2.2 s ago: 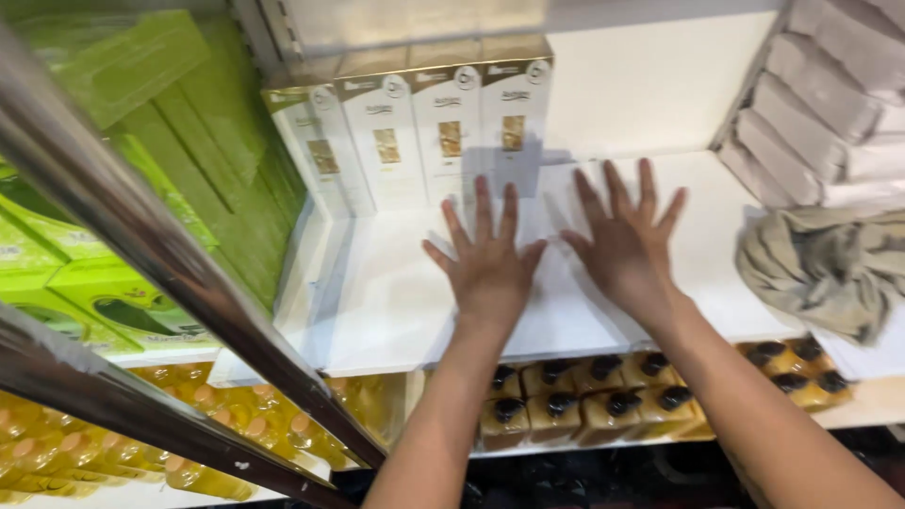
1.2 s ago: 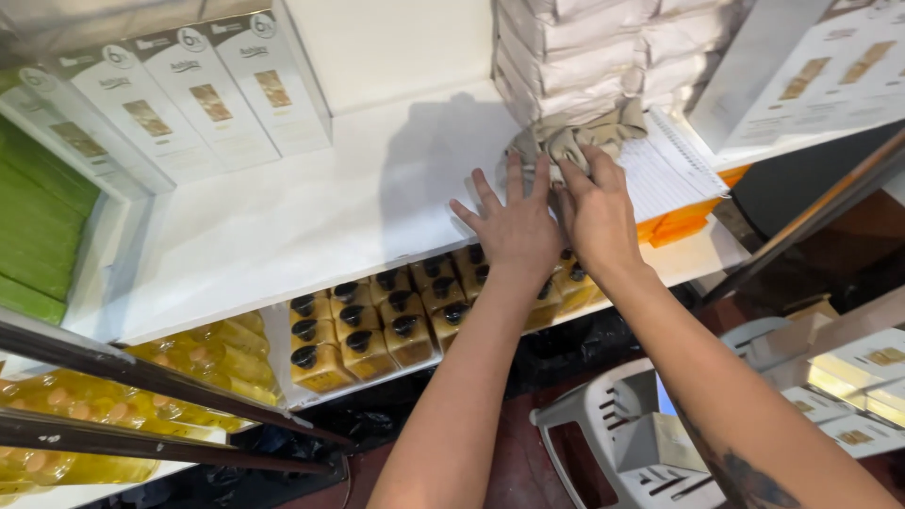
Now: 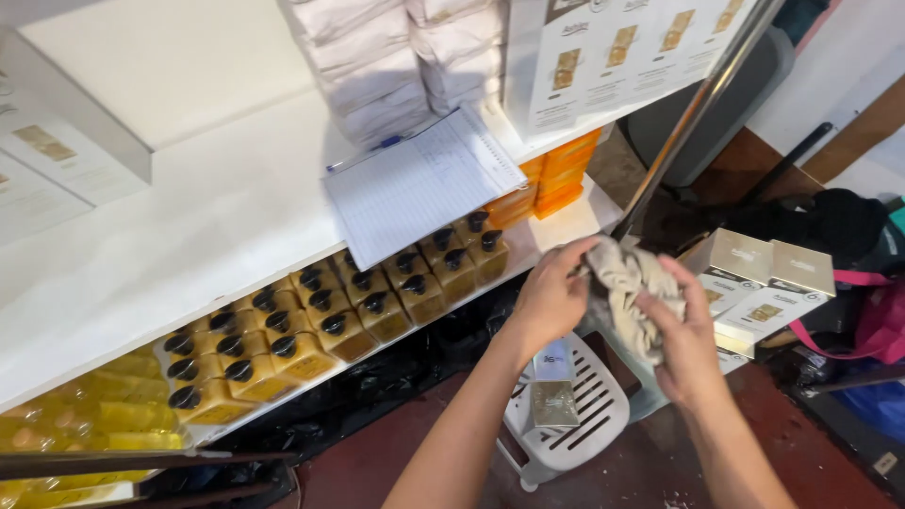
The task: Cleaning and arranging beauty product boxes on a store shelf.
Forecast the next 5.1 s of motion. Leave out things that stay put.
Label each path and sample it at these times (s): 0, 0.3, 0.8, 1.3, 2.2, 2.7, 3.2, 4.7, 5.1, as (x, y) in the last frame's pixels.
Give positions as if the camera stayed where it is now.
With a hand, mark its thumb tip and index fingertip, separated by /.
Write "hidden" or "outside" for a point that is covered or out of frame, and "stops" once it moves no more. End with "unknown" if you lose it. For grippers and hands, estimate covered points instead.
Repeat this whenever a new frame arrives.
beige cleaning cloth: (632, 294) (606, 384) (558, 391) (577, 384) (609, 371) (589, 346) (585, 352) (582, 354) (464, 387)
holographic silver product box: (550, 361) (558, 344) (547, 349) (549, 343) (551, 342) (551, 353) (546, 358) (514, 368) (364, 463)
white product box with gold top: (553, 404) (553, 404) hidden hidden (598, 357) (580, 337) (574, 344) hidden (564, 401)
left hand: (580, 280)/(593, 237) (551, 358)/(552, 322) (544, 400)/(526, 356) (563, 362)/(537, 323) (571, 359)/(544, 324) (556, 381)/(527, 322) (542, 376)/(526, 339) (443, 319)/(451, 340) (308, 471)/(383, 442)
right hand: (637, 301)/(657, 261) (606, 368)/(617, 338) (553, 409)/(574, 368) (543, 389)/(575, 367) (592, 378)/(624, 339) (570, 358)/(600, 321) (568, 367)/(594, 324) (574, 370)/(549, 361) (405, 458)/(413, 414)

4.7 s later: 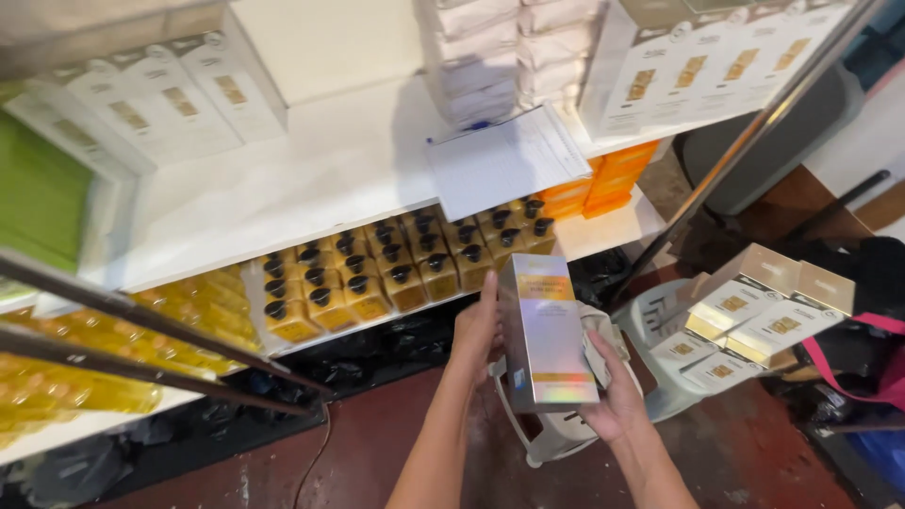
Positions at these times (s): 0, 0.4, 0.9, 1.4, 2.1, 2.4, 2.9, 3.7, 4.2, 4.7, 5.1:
beige cleaning cloth: (601, 346) (471, 369) (310, 445) (305, 332) (355, 436) (319, 408) (404, 332) (433, 414) (389, 319) (432, 399) (434, 362)
holographic silver product box: (546, 332) (426, 375) (354, 347) (358, 416) (335, 372) (332, 331) (357, 381) (350, 378) (373, 388) (376, 359) (391, 356)
left hand: (496, 283)/(495, 307) (384, 372)/(439, 365) (320, 384)/(372, 367) (297, 388)/(350, 380) (283, 376)/(343, 360) (305, 399)/(346, 357) (297, 379)/(370, 357) (293, 369)/(363, 355) (312, 385)/(383, 360) (322, 351)/(380, 341) (357, 341)/(363, 339)
right hand: (595, 336)/(575, 332) (462, 368)/(467, 344) (294, 468)/(312, 383) (285, 327)/(313, 289) (358, 436)/(369, 392) (278, 430)/(297, 351) (406, 317)/(396, 308) (444, 421)/(445, 372) (367, 303)/(373, 268) (394, 361)/(387, 365) (394, 359)/(410, 346)

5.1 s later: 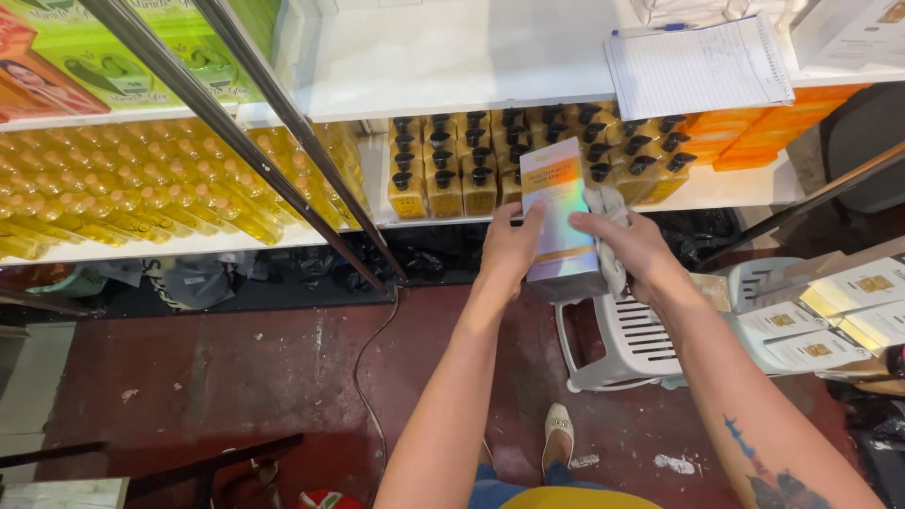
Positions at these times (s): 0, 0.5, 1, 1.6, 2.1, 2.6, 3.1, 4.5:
beige cleaning cloth: (609, 233) (548, 218) (550, 153) (574, 250) (571, 163) (597, 279) (593, 257) (533, 227)
holographic silver product box: (561, 221) (530, 232) (559, 258) (537, 215) (555, 234) (523, 202) (543, 201) (537, 178)
left hand: (540, 195)/(523, 205) (487, 208)/(541, 207) (521, 207)/(540, 233) (491, 207)/(548, 210) (511, 222)/(558, 220) (476, 200)/(525, 190) (512, 180)/(535, 186) (495, 204)/(535, 199)
right hand: (578, 218)/(578, 217) (534, 247)/(548, 189) (536, 176)/(546, 138) (569, 256)/(573, 208) (563, 148)/(568, 136) (600, 243)/(567, 249) (589, 219)/(562, 225) (529, 256)/(534, 208)

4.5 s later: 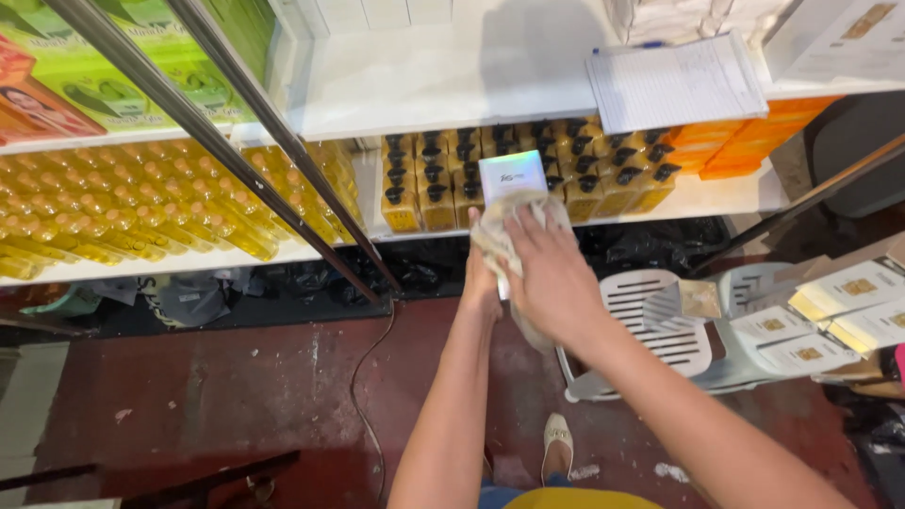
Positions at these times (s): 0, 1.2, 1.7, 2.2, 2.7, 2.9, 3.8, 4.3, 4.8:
beige cleaning cloth: (509, 238) (634, 198) (509, 224) (584, 186) (568, 117) (583, 87) (471, 95) (455, 91) (607, 180)
holographic silver product box: (515, 191) (507, 239) (518, 180) (552, 238) (535, 223) (517, 207) (444, 70) (420, 71) (407, 65)
left hand: (475, 216)/(515, 211) (478, 211)/(515, 214) (488, 224)/(528, 215) (526, 218)/(512, 208) (528, 216)/(509, 210) (493, 208)/(494, 220) (454, 86)/(396, 54) (436, 86)/(371, 56) (568, 205)/(518, 161)
right hand: (506, 265)/(510, 219) (642, 197)/(639, 182) (481, 251)/(504, 202) (587, 171)/(554, 186) (585, 136)/(553, 138) (581, 89)/(597, 76) (455, 118)/(462, 66) (435, 107)/(448, 68) (599, 194)/(624, 165)

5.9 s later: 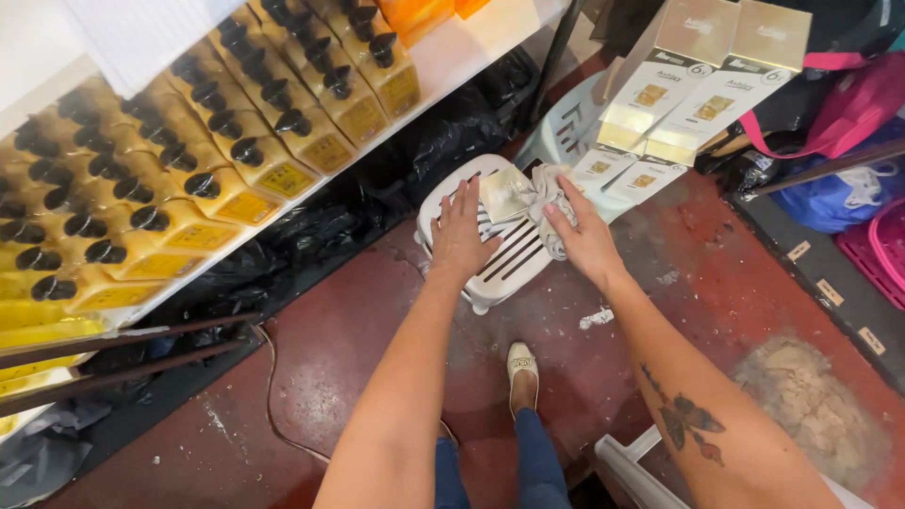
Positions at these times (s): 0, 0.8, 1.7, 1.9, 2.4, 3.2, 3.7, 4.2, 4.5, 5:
beige cleaning cloth: (550, 205) (531, 199) (574, 167) (598, 223) (497, 302) (114, 473) outside outside outside outside
white product box with gold top: (502, 198) (504, 202) (514, 143) (534, 172) (490, 171) (211, 415) (43, 404) (165, 484) outside outside
left hand: (500, 243)/(472, 176) (514, 231)/(483, 174) (509, 98)/(455, 75) (507, 77)/(472, 86) (375, 54)/(414, 103) outside/(138, 416) outside outside/(55, 450) outside outside
right hand: (547, 208)/(561, 175) (534, 195)/(538, 174) (578, 164)/(574, 143) (591, 172)/(559, 179) (532, 199)/(497, 190) outside/(134, 413) outside outside outside outside

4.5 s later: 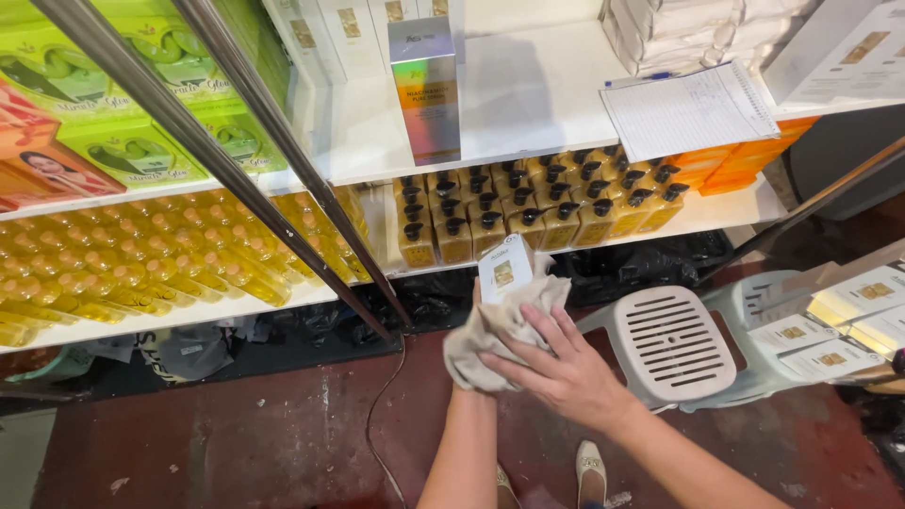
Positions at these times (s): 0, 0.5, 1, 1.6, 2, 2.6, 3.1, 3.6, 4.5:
beige cleaning cloth: (498, 332) (586, 263) (537, 231) (554, 320) (593, 216) (539, 312) (618, 322) (624, 304) (555, 206)
white product box with gold top: (506, 276) (502, 285) (575, 321) (554, 272) (597, 315) (528, 291) (574, 290) (574, 269) (560, 299)
left hand: (482, 280)/(526, 271) (457, 262)/(503, 258) (527, 272)/(552, 287) (521, 274)/(559, 270) (566, 282)/(587, 294) (489, 290)/(533, 279) (538, 262)/(559, 269) (561, 247)/(540, 242) (519, 275)/(561, 268)
right hand: (524, 376)/(491, 346) (589, 318)/(586, 264) (520, 252)/(528, 217) (559, 353)/(558, 307) (597, 220)/(584, 222) (553, 343)/(548, 296) (600, 290)/(567, 295) (622, 268)/(592, 270) (555, 222)/(551, 204)

